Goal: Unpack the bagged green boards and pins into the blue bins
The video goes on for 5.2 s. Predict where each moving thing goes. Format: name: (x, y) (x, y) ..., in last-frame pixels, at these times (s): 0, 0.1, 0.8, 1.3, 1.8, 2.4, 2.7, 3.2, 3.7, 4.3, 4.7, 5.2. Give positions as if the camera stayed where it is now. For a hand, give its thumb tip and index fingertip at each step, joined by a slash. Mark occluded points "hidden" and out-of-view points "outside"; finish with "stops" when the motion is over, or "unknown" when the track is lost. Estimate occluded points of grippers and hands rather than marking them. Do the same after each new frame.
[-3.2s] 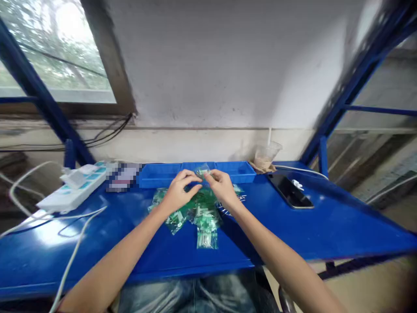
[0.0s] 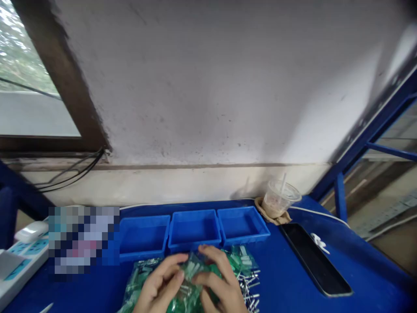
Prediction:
small clear bag with green board and pins: (194, 265) (190, 264) (191, 281) (193, 281) (194, 265) (202, 276) (191, 275) (199, 281) (187, 284) (173, 282) (173, 290) (172, 284)
left hand: (181, 268)/(185, 254) (181, 270)/(178, 247) (170, 266)/(186, 268) (182, 283)/(183, 282) (182, 271)/(189, 269) (192, 294)/(200, 282) (183, 278)/(194, 275) (183, 292)/(196, 286) (183, 278)/(188, 278) (183, 295)/(185, 271) outside/(185, 283) (173, 273)/(173, 274)
right hand: (201, 283)/(188, 285) (202, 282)/(192, 273) (208, 281)/(199, 283) (205, 277)/(203, 295) (200, 283)/(203, 275) (206, 280)/(201, 285) (201, 284)/(193, 268) (207, 275)/(199, 280) (199, 293)/(181, 285) (204, 274)/(198, 260) (192, 291)/(186, 276) (188, 294)/(185, 281)

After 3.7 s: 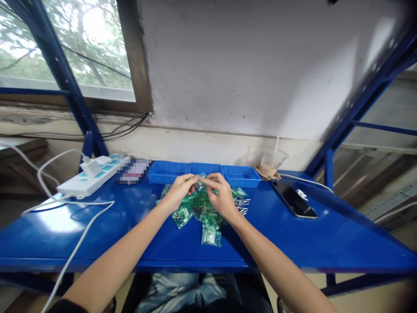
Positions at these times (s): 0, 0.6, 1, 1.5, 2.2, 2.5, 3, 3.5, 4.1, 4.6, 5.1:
small clear bag with green board and pins: (201, 181) (190, 189) (190, 193) (191, 185) (206, 179) (201, 176) (210, 176) (202, 178) (199, 178) (207, 174) (200, 172)
left hand: (199, 175)/(201, 182) (197, 194)/(198, 187) (194, 204)/(198, 193) (192, 179)/(192, 181) (202, 178)/(204, 186) (199, 175)/(199, 179) (205, 185)/(208, 181) (201, 179)/(203, 177) (196, 172)/(198, 180) (200, 182)/(207, 180) (196, 175)/(197, 174)
right hand: (208, 185)/(198, 180) (211, 181)/(208, 177) (203, 188)/(200, 185) (201, 187)/(199, 186) (211, 179)/(212, 177) (210, 186)/(205, 181) (213, 175)/(212, 178) (210, 179)/(206, 181) (208, 185)/(201, 179) (214, 176)/(213, 183) (208, 183)/(203, 178)

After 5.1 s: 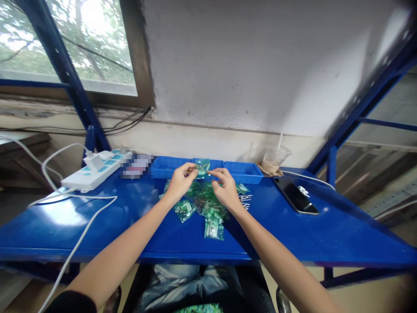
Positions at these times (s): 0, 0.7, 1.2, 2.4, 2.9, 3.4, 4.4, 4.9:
small clear bag with green board and pins: (203, 168) (201, 173) (210, 172) (201, 170) (207, 172) (199, 173) (171, 162) (171, 163)
left hand: (199, 171)/(199, 169) (196, 165)/(200, 176) (206, 181)/(211, 178) (197, 165)/(201, 173) (203, 175)/(205, 173) (193, 163)/(199, 179) (178, 161)/(175, 156) (192, 185)/(195, 184)
right hand: (211, 179)/(206, 173) (215, 179)/(205, 174) (216, 171)/(217, 180) (209, 178)/(204, 171) (213, 171)/(207, 178) (206, 181)/(200, 174) (206, 182)/(202, 179) (205, 183)/(202, 181)

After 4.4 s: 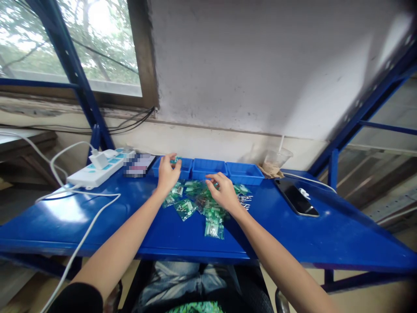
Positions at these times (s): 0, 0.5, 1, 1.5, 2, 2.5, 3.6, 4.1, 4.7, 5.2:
small clear bag with green board and pins: (191, 187) (193, 185) (198, 170) (212, 174) (210, 172) (204, 174) (205, 168) (207, 173) stops
left hand: (180, 161)/(178, 155) (194, 184)/(196, 183) (191, 167)/(194, 169) (206, 171)/(207, 181) (206, 174)/(207, 172) (198, 165)/(204, 179) (202, 170)/(202, 172) (204, 169)/(207, 179) (204, 173)/(204, 172) (205, 170)/(208, 181)
right hand: (208, 181)/(204, 178) (207, 182)/(203, 181) (212, 173)/(205, 181) (217, 172)/(219, 171) (215, 173)/(212, 178) (212, 177)/(207, 173) (211, 181)/(206, 173) (212, 176)/(208, 174) (212, 178)/(208, 174) (215, 174)/(210, 174)

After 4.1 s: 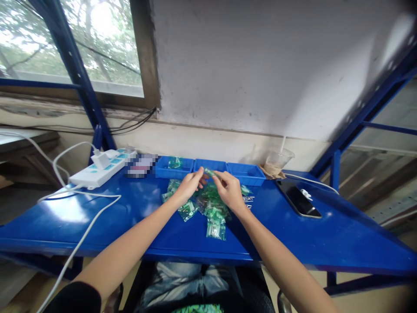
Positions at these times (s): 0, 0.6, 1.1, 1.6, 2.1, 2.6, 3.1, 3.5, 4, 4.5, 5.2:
small clear bag with green board and pins: (208, 173) (209, 171) (210, 173) (216, 175) (204, 180) (214, 173) (190, 159) (184, 168) stops
small clear bag with green board and pins: hidden hidden hidden hidden hidden hidden hidden hidden (199, 175) (205, 177) (213, 176)
left hand: (205, 169)/(209, 179) (206, 174)/(206, 172) (206, 170)/(210, 181) (210, 180)/(215, 176) (204, 170)/(204, 174) (217, 182)/(217, 184) (188, 160)/(187, 162) (181, 179)/(172, 182) (198, 174)/(194, 176) (199, 168)/(204, 182) (211, 185)/(214, 181)
right hand: (214, 177)/(210, 174) (214, 179)/(210, 174) (217, 174)/(212, 174) (221, 169)/(215, 179) (214, 183)/(205, 176) (219, 172)/(216, 177) (211, 180)/(207, 178) (209, 183)/(204, 183) (213, 173)/(207, 188) (212, 180)/(206, 176) (217, 173)/(216, 177)

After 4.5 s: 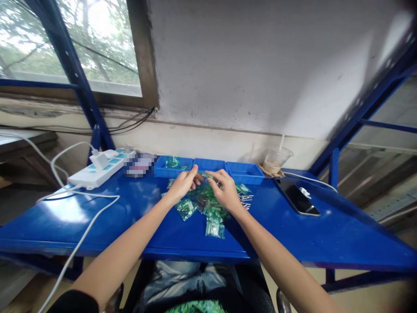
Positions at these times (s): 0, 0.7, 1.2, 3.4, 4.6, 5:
small clear bag with green board and pins: (204, 176) (212, 175) (201, 180) (208, 174) (208, 172) (210, 169)
left hand: (198, 167)/(203, 181) (209, 184)/(213, 180) (203, 173)/(201, 180) unknown
right hand: (210, 179)/(205, 175) (216, 172)/(215, 176) (208, 182)/(203, 177) (215, 175)/(212, 179) (215, 175)/(210, 177) (218, 175)/(210, 169)

